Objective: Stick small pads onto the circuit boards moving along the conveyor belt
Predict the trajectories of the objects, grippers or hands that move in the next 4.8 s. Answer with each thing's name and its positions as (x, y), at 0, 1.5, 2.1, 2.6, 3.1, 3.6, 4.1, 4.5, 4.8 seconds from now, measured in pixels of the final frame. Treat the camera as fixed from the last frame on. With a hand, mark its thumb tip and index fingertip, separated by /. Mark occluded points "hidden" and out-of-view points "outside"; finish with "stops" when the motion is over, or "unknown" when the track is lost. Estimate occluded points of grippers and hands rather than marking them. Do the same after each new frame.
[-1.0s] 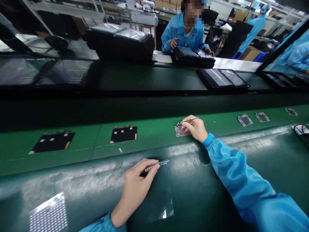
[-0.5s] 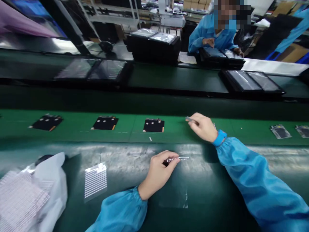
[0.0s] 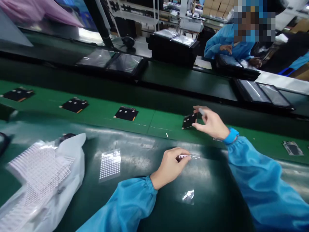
metal tweezers: (201, 112) (208, 149) (211, 122) (211, 120) (215, 124) (207, 134) (203, 152) (205, 156) (185, 129)
black circuit board: (190, 121) (220, 132) stops
right hand: (192, 124)/(191, 112) (195, 152)/(196, 156) (199, 123)/(204, 123) (200, 122)/(205, 122) (206, 124)/(208, 125) (211, 133)/(204, 127) (195, 154)/(194, 154) (197, 159)/(197, 155) (180, 131)/(180, 121)

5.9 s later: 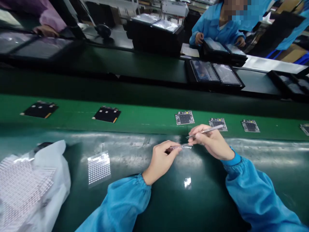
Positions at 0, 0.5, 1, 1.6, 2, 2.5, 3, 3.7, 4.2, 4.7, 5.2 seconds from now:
metal tweezers: (206, 131) (200, 138) (200, 138) (204, 109) (206, 109) (209, 111) (212, 112) (208, 119) (196, 116) (160, 122) (186, 115)
black circuit board: (107, 115) (107, 115) (107, 115) (107, 115) (107, 115) (107, 115) (107, 115) (107, 115) (107, 115) (149, 117) (200, 130)
right hand: (197, 135)/(194, 136) (187, 144)/(189, 146) (189, 142)/(190, 143) (192, 112)/(197, 110) (195, 112)/(199, 110) (199, 113)/(202, 113) (202, 113)/(205, 113) (211, 120)/(204, 115) (188, 116)/(194, 120) (157, 127)/(154, 113) (179, 118)/(178, 111)

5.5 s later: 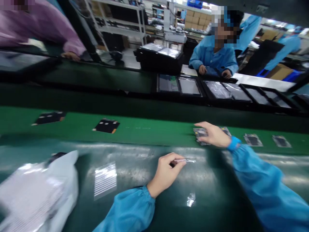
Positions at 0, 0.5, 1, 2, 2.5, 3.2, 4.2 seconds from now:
metal tweezers: (202, 133) (205, 134) (200, 139) (206, 150) (204, 151) (213, 124) (213, 126)
black circuit board: (201, 135) (201, 131) (192, 135) (197, 133) stops
right hand: (202, 140)/(197, 128) (200, 135)/(203, 125) (197, 141)/(196, 135) (196, 155)/(198, 152) (192, 156)/(194, 157) (203, 125)/(207, 127) (206, 126)/(208, 127)

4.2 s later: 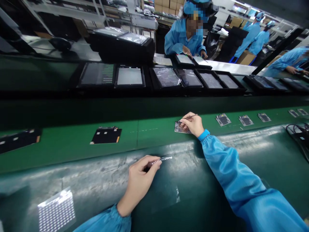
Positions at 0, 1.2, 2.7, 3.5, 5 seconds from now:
metal tweezers: (188, 118) (184, 119) (188, 131) (176, 149) (185, 116)
right hand: (181, 120)/(184, 120) (181, 119)/(181, 120) (186, 126)/(179, 135) (164, 159)/(167, 157) (177, 118)/(182, 118)

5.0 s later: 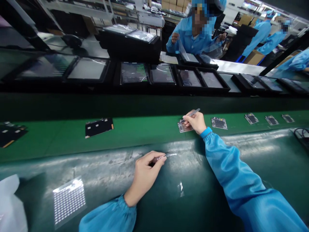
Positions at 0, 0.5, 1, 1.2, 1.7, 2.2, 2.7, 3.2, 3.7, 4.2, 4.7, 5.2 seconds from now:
metal tweezers: (190, 115) (188, 123) (180, 119) (146, 123) (142, 125) (170, 120) (185, 144) (180, 146) (189, 126) (189, 116) (191, 119) (195, 121)
black circuit board: (99, 127) (99, 127) (99, 127) (99, 127) (127, 128) (233, 140) stops
right hand: (182, 116)/(186, 117) (190, 123)/(185, 121) (173, 120)/(176, 121) (143, 127)/(140, 121) (141, 130)/(134, 118) (158, 122)/(158, 123) (175, 152)/(175, 147) (170, 153)/(170, 155) (180, 129)/(182, 129) (181, 121)/(185, 118) (183, 121)/(186, 120) (189, 122)/(190, 122)

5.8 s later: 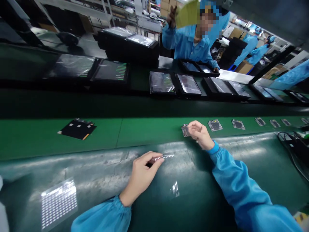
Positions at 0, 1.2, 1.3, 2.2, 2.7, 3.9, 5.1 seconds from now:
metal tweezers: (197, 135) (214, 169) (219, 183) outside (231, 227) (246, 190) (263, 210)
clear film with a row of small pads: (163, 159) (184, 203) (188, 211) outside outside outside outside
left hand: (162, 158)/(163, 159) (170, 167)/(175, 165) (178, 171)/(184, 174) (193, 190)/(199, 208) (201, 190)/(209, 196) (215, 194)/(227, 197) (214, 216)/outside
right hand: (189, 130)/(188, 128) (194, 167)/(208, 175) (197, 173)/(209, 186) (215, 201)/(207, 209) (220, 196)/(212, 203) (222, 189)/(234, 192) (229, 208)/(254, 229)

